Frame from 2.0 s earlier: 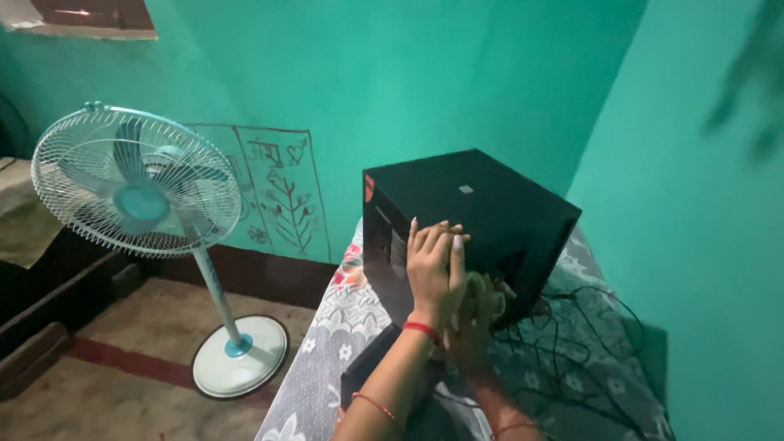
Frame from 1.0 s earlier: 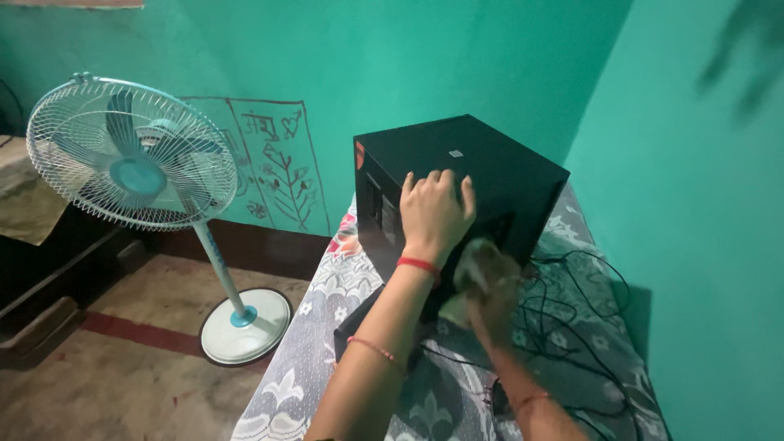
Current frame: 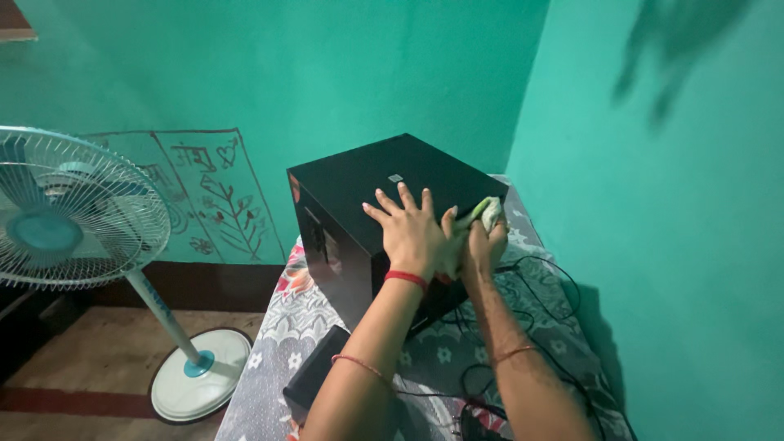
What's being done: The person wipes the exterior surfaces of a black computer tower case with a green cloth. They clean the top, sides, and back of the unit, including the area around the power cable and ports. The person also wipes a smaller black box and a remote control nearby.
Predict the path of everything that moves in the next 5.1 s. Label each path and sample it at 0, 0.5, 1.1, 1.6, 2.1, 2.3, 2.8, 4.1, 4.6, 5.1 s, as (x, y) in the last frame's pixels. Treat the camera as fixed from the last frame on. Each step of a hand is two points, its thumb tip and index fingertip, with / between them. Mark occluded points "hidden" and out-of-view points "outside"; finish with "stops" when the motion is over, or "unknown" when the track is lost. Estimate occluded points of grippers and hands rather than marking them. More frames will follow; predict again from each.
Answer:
green and white cloth: (475, 223) (466, 235) (474, 233) (490, 205) (492, 211) (489, 213) (480, 250) (535, 280) (462, 296) (461, 287)
thin black audio cable: hidden hidden hidden hidden hidden hidden hidden (477, 319) (463, 312) (449, 306)
left hand: (453, 213)/(422, 187) (463, 213)/(429, 189) (471, 221)/(467, 202) (496, 242)/(484, 197) (515, 266)/(489, 209) (512, 265)/(485, 215) (500, 261)/(469, 230) (442, 282)/(446, 279) (435, 272)/(444, 273) (424, 276)/(439, 269)
right hand: (478, 223)/(483, 208) (462, 220)/(455, 218) (462, 234)/(483, 233) (474, 229)/(486, 214) (492, 255)/(463, 235) (486, 256)/(460, 238) (498, 258)/(478, 250) (562, 255)/(562, 240) (472, 279)/(471, 261) (475, 261)/(482, 261)

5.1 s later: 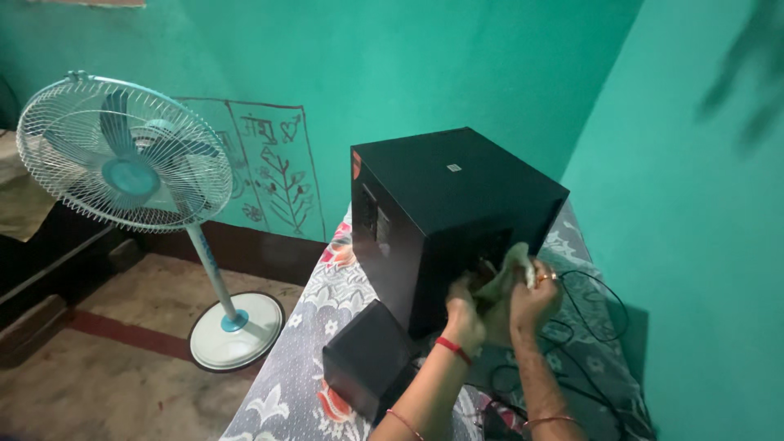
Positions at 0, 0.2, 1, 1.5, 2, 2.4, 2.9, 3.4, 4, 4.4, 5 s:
green and white cloth: (502, 289) (492, 270) (510, 266) (501, 262) (504, 271) (505, 263) (498, 275) (483, 266) (493, 309) (501, 317) (504, 329)
left hand: (465, 273)/(481, 268) (465, 277)/(482, 275) (501, 287)/(506, 276) (486, 290)/(490, 281) (485, 297)/(491, 292) (485, 278)/(482, 261) (476, 282)/(476, 260) (472, 291)/(469, 272) (465, 288)/(488, 288) (461, 287)/(493, 290) (469, 289)/(499, 294)
right hand: (521, 265)/(529, 267) (506, 254)/(511, 252) (518, 262)/(518, 259) (500, 261)/(512, 256) (517, 253)/(514, 252) (521, 246)/(518, 242) (511, 261)/(512, 250) (479, 262)/(477, 256) (488, 288)/(496, 271) (508, 281)/(505, 272) (525, 297)/(525, 290)

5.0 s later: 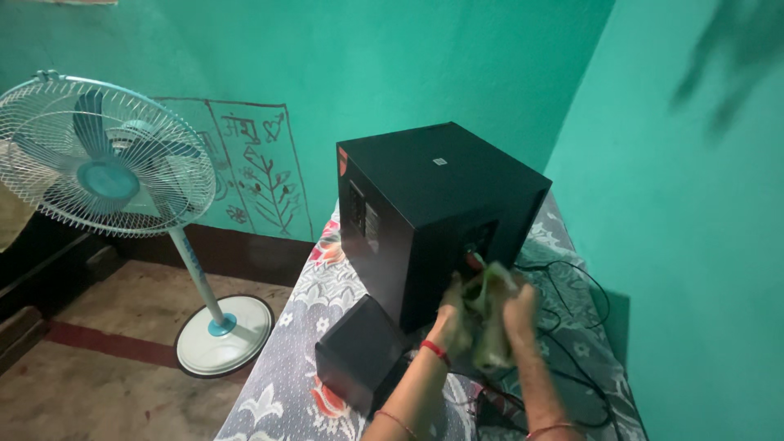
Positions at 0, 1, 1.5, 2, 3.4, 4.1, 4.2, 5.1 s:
green and white cloth: (489, 316) (479, 338) (487, 347) (528, 368) (533, 348) (508, 345) (506, 349) (511, 345)
thin black audio cable: (472, 294) (479, 279) (479, 283) (489, 287) (502, 276) (491, 271) (490, 270) (472, 266)
left hand: (453, 278)/(483, 283) (469, 278)/(478, 293) (479, 282)/(477, 280) (477, 277)/(480, 283) (517, 280)/(537, 276) (495, 279)/(504, 291) (489, 271)/(500, 268) (500, 269)/(516, 268)
right hand: (508, 284)/(508, 277) (481, 300)/(491, 286) (488, 311)/(494, 292) (521, 328)/(526, 317) (527, 300)/(532, 289) (509, 309)/(509, 296) (504, 311)/(503, 297) (509, 303)/(510, 289)

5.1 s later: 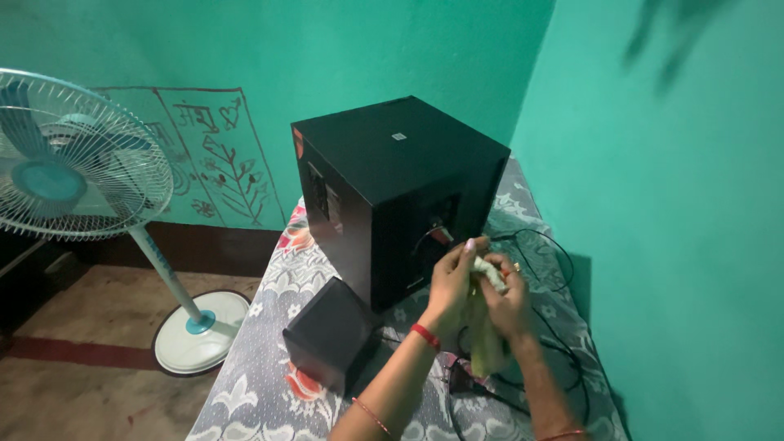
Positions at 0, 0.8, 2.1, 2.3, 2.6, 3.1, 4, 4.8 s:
green and white cloth: (485, 316) (490, 302) (476, 301) (484, 296) (471, 296) (474, 299) (480, 334) (467, 313)
thin black audio cable: (443, 241) (454, 225) (466, 229) (467, 233) (468, 242) (456, 254) (437, 281) (443, 286)
left hand: (471, 243)/(487, 241) (455, 224)/(478, 219) (472, 230)/(498, 238) (462, 233)/(483, 225) (465, 234)/(477, 226) (462, 248)/(464, 241) (432, 266)/(430, 259) (440, 281)/(446, 281)
right hand: (481, 276)/(482, 262) (510, 263)/(513, 251) (482, 263)/(481, 249) (502, 256)/(506, 243) (474, 249)/(479, 230) (476, 262)/(476, 241) (490, 296)/(491, 275) (481, 271)/(493, 262)

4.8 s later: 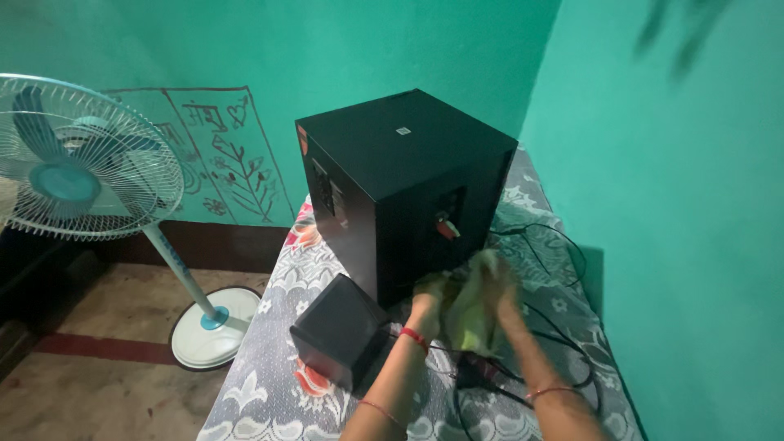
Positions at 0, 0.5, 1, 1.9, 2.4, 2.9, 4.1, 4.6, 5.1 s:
green and white cloth: (473, 306) (556, 295) (561, 270) (554, 310) (543, 307) (539, 286) (510, 371) (516, 363) (528, 272)
black power cable with plug: (505, 377) (505, 377) (520, 381) (514, 388) (509, 383) (507, 361) (466, 408) (448, 370) (473, 351)
thin black audio cable: (447, 279) (482, 284) (482, 284) (482, 284) (482, 284) (482, 284) (482, 284) (482, 284) hidden
left hand: (445, 275)/(451, 275) (468, 319)/(456, 320) (505, 331)/(500, 321) (482, 341)/(487, 331) (481, 373)/(486, 354) (470, 321)/(479, 302) (441, 409)/(448, 392) (454, 308)/(460, 285) (466, 244)/(457, 225)
right hand: (486, 263)/(498, 254) (577, 255)/(579, 251) (572, 226)/(576, 210) (552, 263)/(559, 234) (543, 262)/(550, 230) (530, 244)/(541, 224) (471, 349)/(462, 320) (479, 337)/(479, 306) (537, 225)/(571, 219)

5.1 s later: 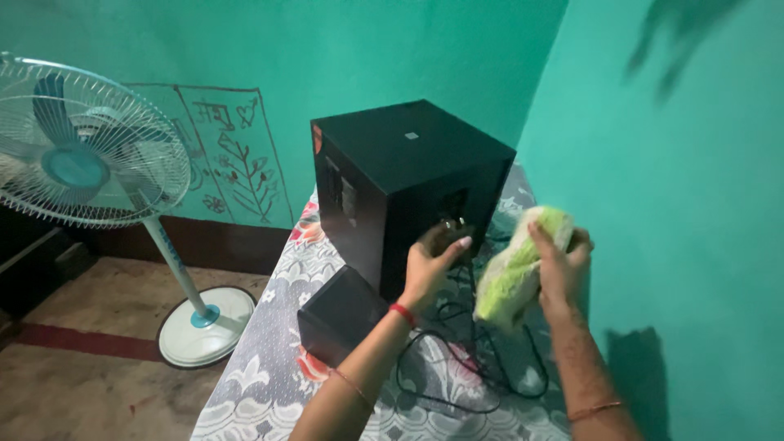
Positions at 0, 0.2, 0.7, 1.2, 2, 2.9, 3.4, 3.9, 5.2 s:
green and white cloth: (519, 269) (488, 261) (468, 254) (487, 258) (485, 261) (463, 279) (496, 276) (488, 288) (526, 261)
black power cable with plug: (472, 325) (476, 337) (468, 333) (463, 331) (465, 323) (470, 310) (474, 319) (470, 320) (490, 302)
left hand: (465, 241)/(457, 224) (478, 250)/(471, 227) (464, 253)/(461, 229) (448, 224)/(450, 212) (484, 236)/(482, 224) (457, 216)/(463, 208) (493, 233)/(495, 214) (472, 237)/(469, 222) (503, 218)/(509, 209)
right hand: (530, 226)/(560, 223) (481, 216)/(507, 199) (473, 225)/(485, 221) (497, 224)/(488, 218) (500, 236)/(486, 227) (462, 260)/(480, 241) (490, 254)/(508, 229) (482, 269)/(490, 253) (525, 235)/(526, 222)

